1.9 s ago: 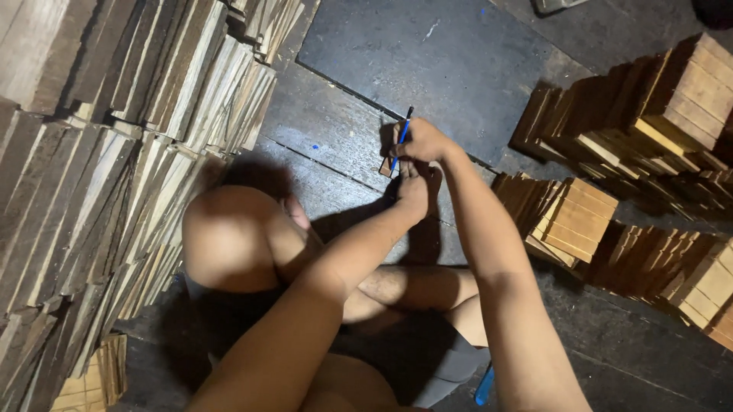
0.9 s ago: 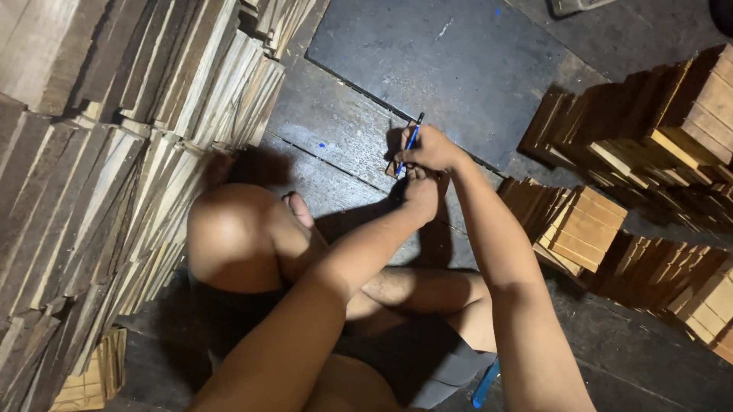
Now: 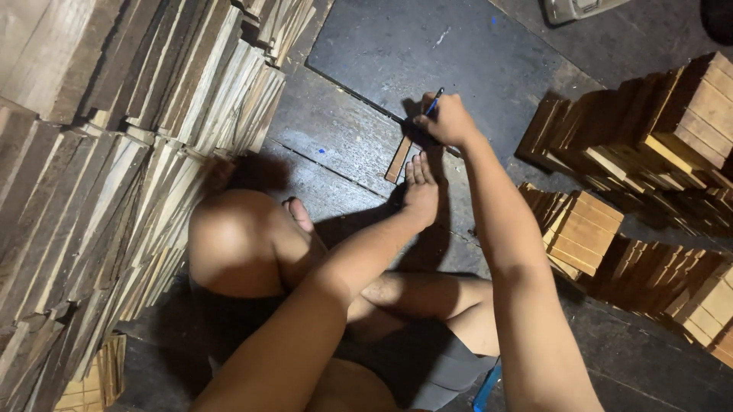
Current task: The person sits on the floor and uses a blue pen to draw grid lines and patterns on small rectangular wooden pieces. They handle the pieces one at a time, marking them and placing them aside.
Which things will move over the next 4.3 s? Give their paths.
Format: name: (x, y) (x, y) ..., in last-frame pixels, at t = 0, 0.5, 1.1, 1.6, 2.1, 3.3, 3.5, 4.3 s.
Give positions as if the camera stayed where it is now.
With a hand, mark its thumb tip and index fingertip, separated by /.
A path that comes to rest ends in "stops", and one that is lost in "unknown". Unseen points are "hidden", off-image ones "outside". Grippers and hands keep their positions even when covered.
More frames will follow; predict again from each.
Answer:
blue pen: (432, 108) (418, 132) (459, 148) (453, 147) (458, 133) (457, 131) (451, 131) (495, 242)
left hand: (427, 189)/(424, 165) (431, 194)/(427, 172) (432, 203)/(435, 188) (429, 201)/(436, 183) (434, 200)/(445, 179) (433, 208)/(445, 177) (433, 208)/(441, 178) (409, 196)/(405, 178)
right hand: (416, 125)/(420, 120) (408, 145)/(410, 142) (444, 145)/(451, 144) (438, 143)/(445, 145) (445, 137)/(449, 137) (437, 134)/(443, 134) (434, 131)/(441, 133) (485, 229)/(487, 229)

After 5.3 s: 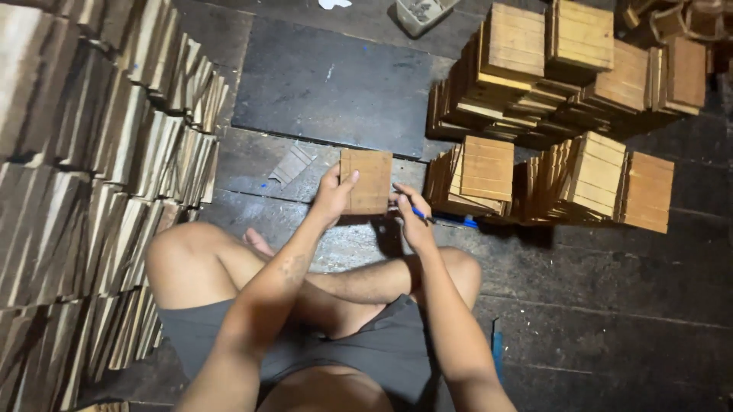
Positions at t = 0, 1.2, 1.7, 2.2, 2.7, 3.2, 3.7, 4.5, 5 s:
blue pen: (413, 208) (425, 305) (378, 322) (375, 314) (375, 310) (422, 337) (441, 341) (441, 340) (436, 327)
grooved rectangular wooden piece: (365, 182) (352, 264) (349, 288) (344, 291) (344, 292) (348, 296) stops
left hand: (361, 169)/(359, 165) (339, 274)/(338, 241) (332, 301)/(338, 272) (330, 298)/(336, 272) (331, 297)/(336, 269) (333, 304)/(334, 278) stops
right hand: (400, 193)/(396, 183) (364, 291)/(383, 290) (314, 294)/(337, 304) (314, 287)/(336, 296) (315, 283)/(335, 293) (364, 303)/(389, 312) (376, 303)/(403, 315) (378, 303)/(404, 314) (376, 289)/(400, 300)

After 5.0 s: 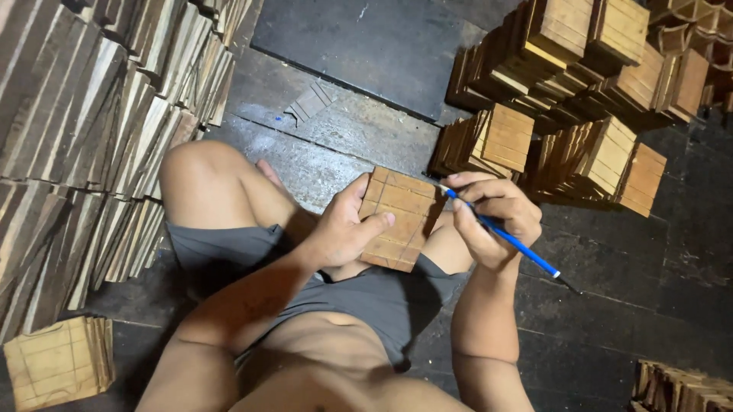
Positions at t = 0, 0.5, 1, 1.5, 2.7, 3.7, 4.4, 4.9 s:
blue pen: (508, 238) (508, 244) hidden hidden (480, 267) (479, 260) (482, 255) (426, 223)
grooved rectangular wooden piece: (400, 220) (383, 201) (400, 186) (408, 192) (401, 214) (398, 214) (255, 245) outside
left hand: (395, 219)/(399, 192) (378, 176)/(386, 167) (372, 167)/(386, 157) (376, 173)/(388, 167) (393, 214)/(395, 189) (394, 208)/(395, 190) (261, 209)/(256, 181) (2, 403)/(11, 385)
right hand: (451, 201)/(473, 214) (463, 210)/(484, 222) outside/(442, 409) unknown

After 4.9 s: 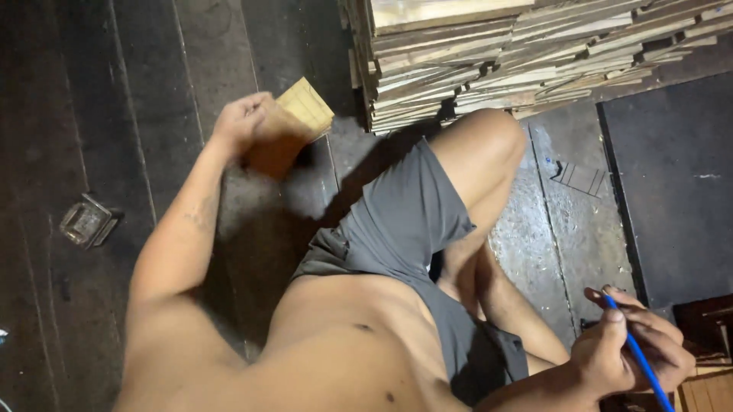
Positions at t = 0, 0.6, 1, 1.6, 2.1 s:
blue pen: (639, 356) (557, 381) (571, 374) outside (580, 393)
grooved rectangular wooden piece: (276, 140) (290, 107) (291, 107) (312, 112) hidden
left hand: (268, 106)/(276, 104) (311, 132)/(307, 75) (312, 138)/(309, 86) (373, 232)/(389, 224) (582, 356)/(589, 367)
right hand: (618, 307)/(642, 334) (554, 342)/(569, 367) (571, 338)/(585, 359) (604, 398)/(607, 410) (566, 359)/(623, 385)

